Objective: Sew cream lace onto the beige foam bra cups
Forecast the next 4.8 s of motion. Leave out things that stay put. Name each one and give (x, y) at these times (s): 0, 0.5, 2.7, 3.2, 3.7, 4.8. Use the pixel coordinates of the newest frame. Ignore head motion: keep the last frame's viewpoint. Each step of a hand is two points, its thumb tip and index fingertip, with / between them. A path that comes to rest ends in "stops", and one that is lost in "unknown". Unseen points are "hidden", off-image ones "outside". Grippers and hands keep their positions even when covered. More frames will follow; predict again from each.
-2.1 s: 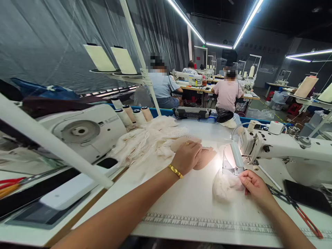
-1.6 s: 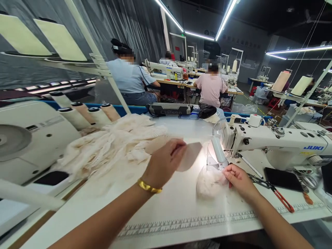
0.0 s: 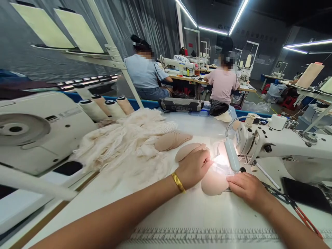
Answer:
cream lace piece: (220, 168) (222, 178) (225, 179) (224, 180) (224, 180) (213, 184)
beige foam bra cup: (214, 181) (221, 179) (224, 174) (225, 176) (224, 178) (225, 190)
left hand: (209, 161)/(204, 166) (221, 184)/(217, 188) (227, 172)/(229, 172) (224, 167)/(225, 170) (222, 185)/(227, 183) (212, 177)/(214, 174)
right hand: (234, 185)/(225, 187) (232, 183)/(223, 183) (240, 178)/(234, 181) (240, 177)/(233, 177) (230, 177)/(230, 171) (229, 195)/(235, 172)

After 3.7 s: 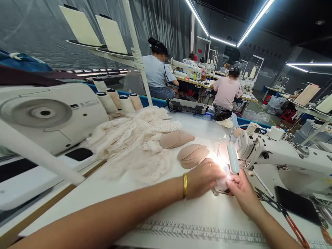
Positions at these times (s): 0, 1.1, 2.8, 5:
cream lace piece: (222, 183) (212, 185) (219, 209) (227, 195)
beige foam bra cup: (223, 181) (223, 192) (224, 192) (226, 185)
left hand: (220, 187)/(225, 185) (213, 177)/(214, 175) (212, 208)/(211, 214) unknown
right hand: (228, 180)/(228, 175) (227, 196)/(233, 177) (233, 193)/(225, 189) (239, 184)/(232, 187)

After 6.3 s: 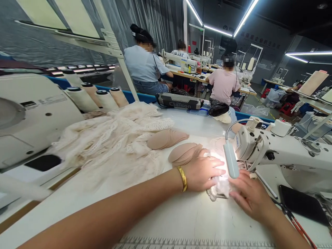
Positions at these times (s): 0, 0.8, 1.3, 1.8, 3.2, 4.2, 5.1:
cream lace piece: (222, 185) (232, 188) (228, 187) (228, 186) (221, 175) (221, 176) (222, 168)
beige foam bra cup: (222, 181) (228, 185) (222, 186) (225, 184) (220, 175) (221, 177) (222, 168)
left hand: (213, 181)/(216, 180) (215, 183)/(217, 190) (217, 185)/(214, 191) (210, 180)/(220, 185) (213, 175)/(217, 182) (212, 178)/(220, 181) (223, 183)/(217, 186)
right hand: (233, 191)/(229, 182) (240, 181)/(232, 181) (236, 182)/(230, 182) (237, 179)/(229, 174) (244, 175)/(241, 174) (243, 176)/(241, 175) (238, 184)/(232, 187)

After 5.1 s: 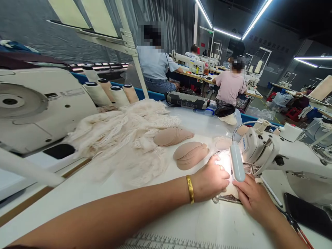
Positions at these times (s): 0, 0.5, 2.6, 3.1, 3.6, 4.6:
cream lace piece: (225, 169) (225, 157) outside hidden hidden hidden
beige foam bra cup: (225, 169) (225, 157) hidden hidden hidden hidden
cream lace piece: hidden hidden (141, 165) (141, 165) (141, 165) (187, 187)
left hand: (226, 185)/(219, 187) (226, 150)/(228, 146) outside unknown
right hand: (241, 188)/(234, 190) (240, 184)/(234, 180) unknown

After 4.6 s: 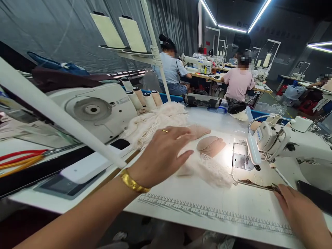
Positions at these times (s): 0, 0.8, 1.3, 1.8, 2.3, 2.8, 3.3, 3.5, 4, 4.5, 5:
cream lace piece: (209, 172) (229, 192) (225, 189) (223, 188) (223, 195) (230, 215) (216, 159) (217, 163) (216, 164) (217, 164) (222, 162)
beige foam bra cup: (198, 131) (198, 131) (198, 131) (198, 132) (213, 148) (226, 208) (236, 177) (236, 170) (237, 171) (237, 170) (240, 170)
left hand: (194, 156)/(201, 145) (235, 175)/(225, 173) (226, 166)/(216, 165) (192, 131)/(192, 133) (231, 168)/(228, 162) (238, 209)/(232, 190) (229, 178)/(229, 182) (231, 173)/(229, 177) (234, 174)/(230, 177) (233, 174)/(234, 176) (240, 172)/(237, 175)
right hand: (276, 193)/(277, 190) (247, 171)/(235, 173) (242, 172)/(239, 183) (238, 169)/(236, 179) (238, 172)/(235, 177) (245, 193)/(242, 201) (240, 176)/(233, 177) (246, 175)/(236, 172) (249, 178)/(239, 179) (250, 179)/(240, 179) (252, 176)/(245, 178)

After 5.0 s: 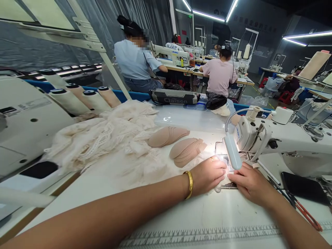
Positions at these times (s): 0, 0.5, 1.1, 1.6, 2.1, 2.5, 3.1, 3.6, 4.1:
cream lace piece: (205, 166) (209, 164) (209, 162) (208, 161) (206, 155) (209, 192) (215, 197) (219, 196) (236, 239)
beige foam bra cup: (224, 174) (227, 173) (228, 173) (227, 172) (221, 158) (211, 205) (218, 208) (223, 205) (238, 223)
left hand: (224, 176)/(222, 180) (226, 175)/(222, 179) (226, 172)/(223, 174) (227, 170)/(225, 173) (219, 162)/(224, 163) (215, 213)/(225, 212) (214, 185)/(218, 182) (218, 185)/(223, 183) (225, 248)/outside
right hand: (238, 179)/(230, 182) (239, 178)/(231, 179) (239, 174)/(233, 177) (239, 173)/(232, 174) (236, 172)/(232, 174) (224, 191)/(230, 170) (229, 206)/(238, 177) (231, 202)/(241, 176) (237, 197)/(234, 193)

